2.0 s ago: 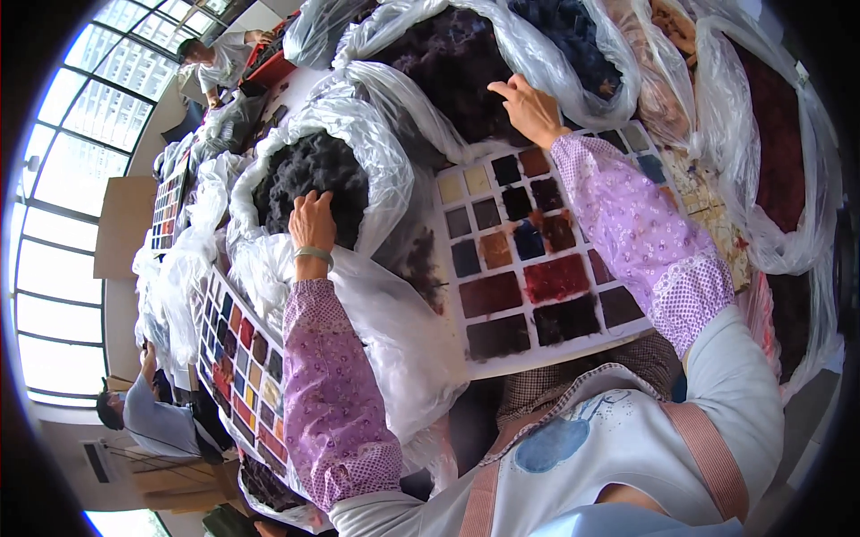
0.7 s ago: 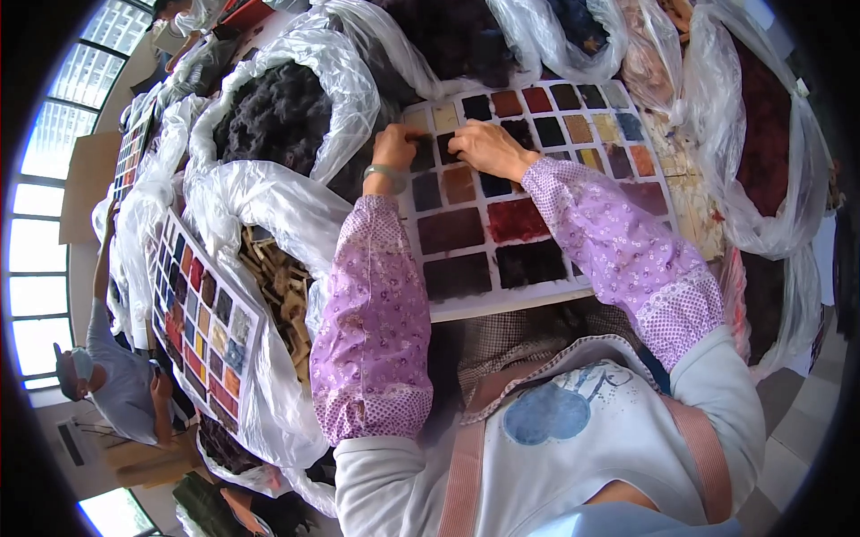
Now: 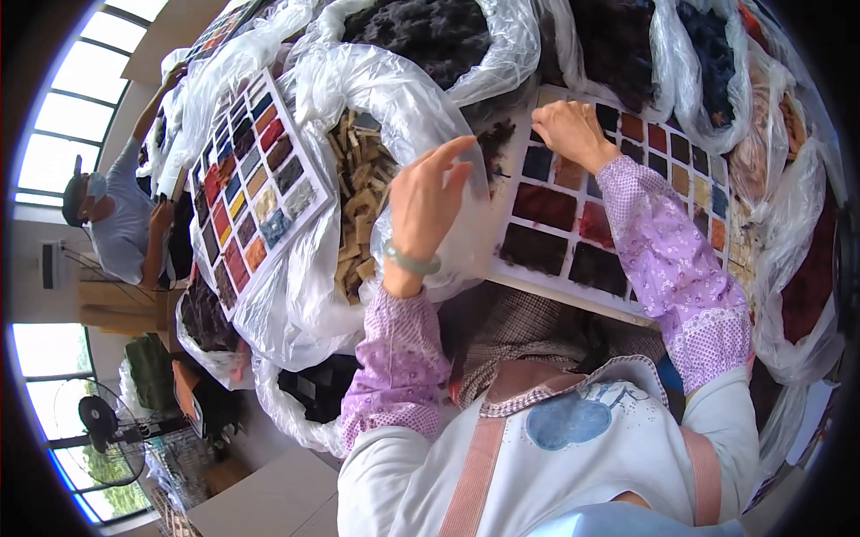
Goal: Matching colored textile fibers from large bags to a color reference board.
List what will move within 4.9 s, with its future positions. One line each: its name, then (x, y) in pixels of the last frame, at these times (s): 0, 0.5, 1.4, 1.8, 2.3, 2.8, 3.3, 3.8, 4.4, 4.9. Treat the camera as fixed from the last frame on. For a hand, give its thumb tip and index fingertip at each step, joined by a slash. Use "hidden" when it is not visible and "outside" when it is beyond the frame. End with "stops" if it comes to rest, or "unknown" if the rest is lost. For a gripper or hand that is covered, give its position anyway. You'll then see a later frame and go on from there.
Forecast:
black fur swatch: hidden hidden (273, 342) (538, 102) (539, 106) (541, 106) (537, 108) (536, 105) (542, 103) (548, 102)
tan fur swatch: hidden hidden (590, 106) (572, 106) (576, 108) (574, 109) hidden hidden hidden (576, 109)
left hand: (463, 165)/(468, 140) (353, 393)/(329, 378) (274, 356)/(275, 348) (524, 121)/(531, 87) (530, 121)/(540, 102) (525, 112)/(540, 97) (524, 113)/(535, 98) (529, 116)/(532, 99) (538, 111)/(543, 96) (373, 190)/(370, 163)
right hand: (537, 127)/(541, 121) (376, 113)/(371, 111) (588, 88)/(588, 86) (568, 96)/(569, 90) (576, 121)/(567, 99) (570, 120)/(563, 101) (542, 125)/(553, 100) (542, 123)/(553, 107) (549, 110)/(550, 102) (448, 129)/(452, 128)

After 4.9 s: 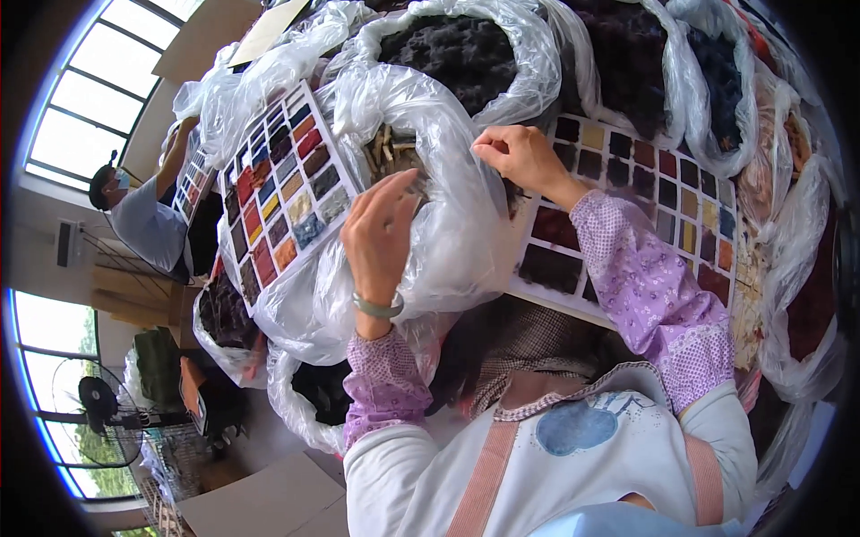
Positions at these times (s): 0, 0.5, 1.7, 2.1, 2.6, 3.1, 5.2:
white color reference board: (279, 188) (278, 192) (507, 207) (669, 257) (643, 218) (652, 234) (652, 228)
left hand: (408, 198)/(408, 173) (246, 296)/(236, 294) (335, 378)/(309, 342) (504, 305)/(491, 273) (339, 262)/(329, 236) (280, 271)/(265, 255) (816, 298)/(827, 290)
right hand: (478, 148)/(481, 148) (331, 204)/(357, 190) (658, 197)/(636, 177) (757, 286)/(743, 271) (745, 255)/(741, 240) (736, 275)/(745, 262) (745, 413)/(758, 408)

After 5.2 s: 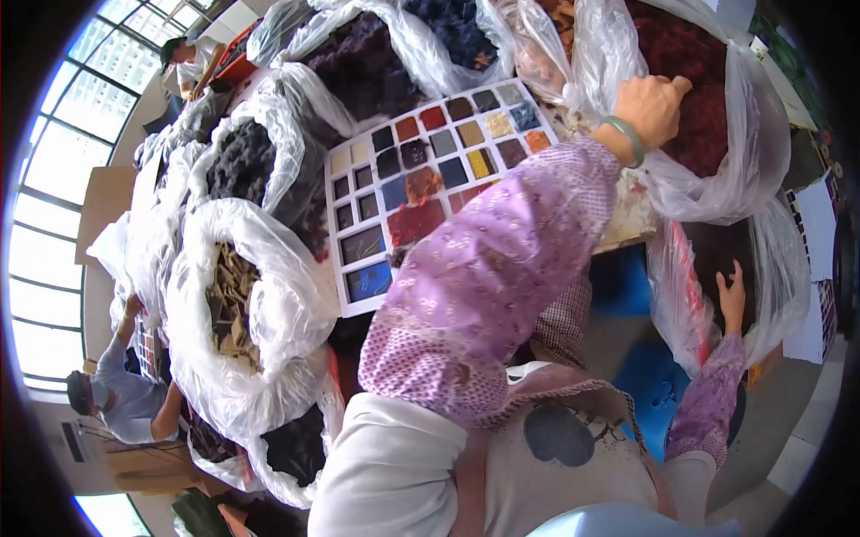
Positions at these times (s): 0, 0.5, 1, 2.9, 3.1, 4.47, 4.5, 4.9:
maroon fur swatch: hidden (333, 261) (355, 242) stops
dark brown fur swatch: hidden hidden (730, 217) (363, 280) stops
black fur swatch: hidden hidden hidden hidden hidden (317, 469) (313, 469) (250, 376)
left hand: (662, 102)/(670, 81) (335, 282)/(335, 260) (335, 259)/(351, 243) (289, 381)/(286, 374) (319, 447)/(298, 441) (320, 464)/(310, 464) (313, 463)/(306, 466) (236, 380)/(231, 377)
right hand: (716, 271)/(729, 256) (711, 245)/(711, 240) (726, 221)/(740, 213) (288, 289)/(290, 285) (243, 336)/(241, 328) (238, 324)/(234, 315) (239, 321)/(238, 314) (255, 242)/(249, 236)

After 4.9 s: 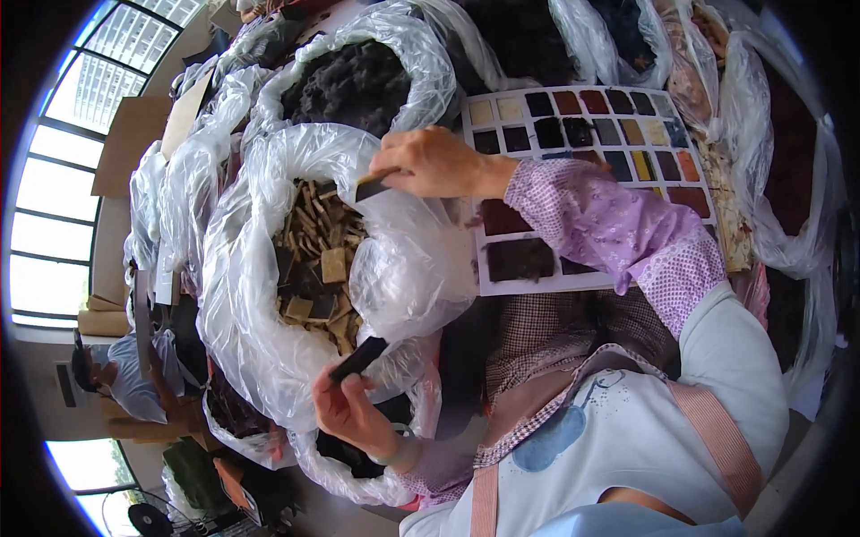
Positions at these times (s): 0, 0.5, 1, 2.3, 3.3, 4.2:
black fur swatch: (357, 360) (486, 105) (489, 112) stops
tan fur swatch: (375, 181) (464, 131) (519, 106) (513, 102) (521, 106) (521, 106)
left hand: (346, 369)/(334, 362) (485, 98)/(487, 91) (488, 114)/(489, 103) (491, 134)/(505, 110) (347, 107)/(349, 89) (481, 130)/(492, 117)
right hand: (389, 176)/(382, 167) (510, 114)/(510, 111) (515, 127)/(516, 111) (507, 116)/(511, 97) (546, 53)/(546, 36) (529, 147)/(530, 139)

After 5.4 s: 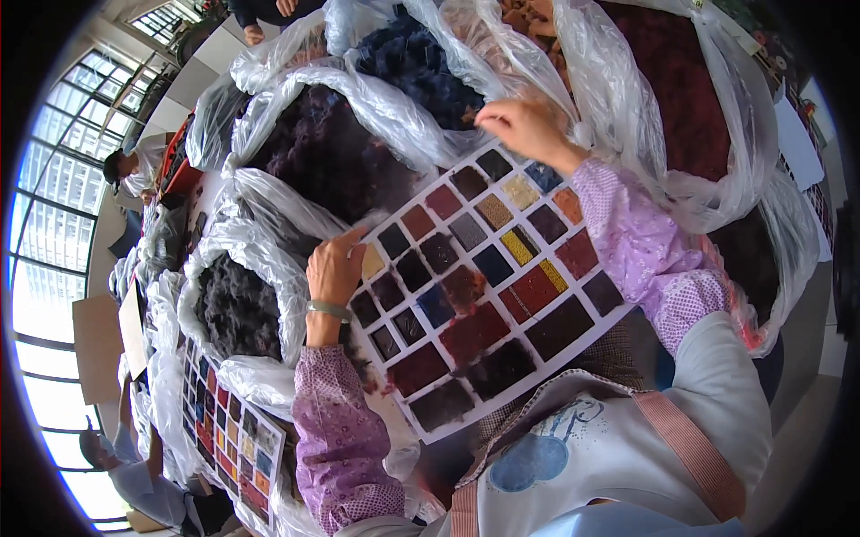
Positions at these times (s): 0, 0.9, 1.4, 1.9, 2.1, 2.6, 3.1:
navy blue fur swatch: hidden hidden (375, 43) (347, 291) (386, 328) (384, 331) (381, 323)
orange-brown fur swatch: hidden hidden (582, 23) (414, 295) (405, 316) stops
left hand: (364, 246)/(365, 232) (405, 79)/(403, 72) (376, 59)/(369, 41) (337, 298)/(335, 278) (371, 333)/(367, 324) (392, 348)/(381, 335) (395, 334)/(395, 322)
right hand: (488, 126)/(483, 125) (556, 36)/(559, 26) (590, 41)/(587, 29) (430, 296)/(430, 293) (419, 330)/(419, 330) (417, 326)/(419, 323) (411, 316)/(407, 314)

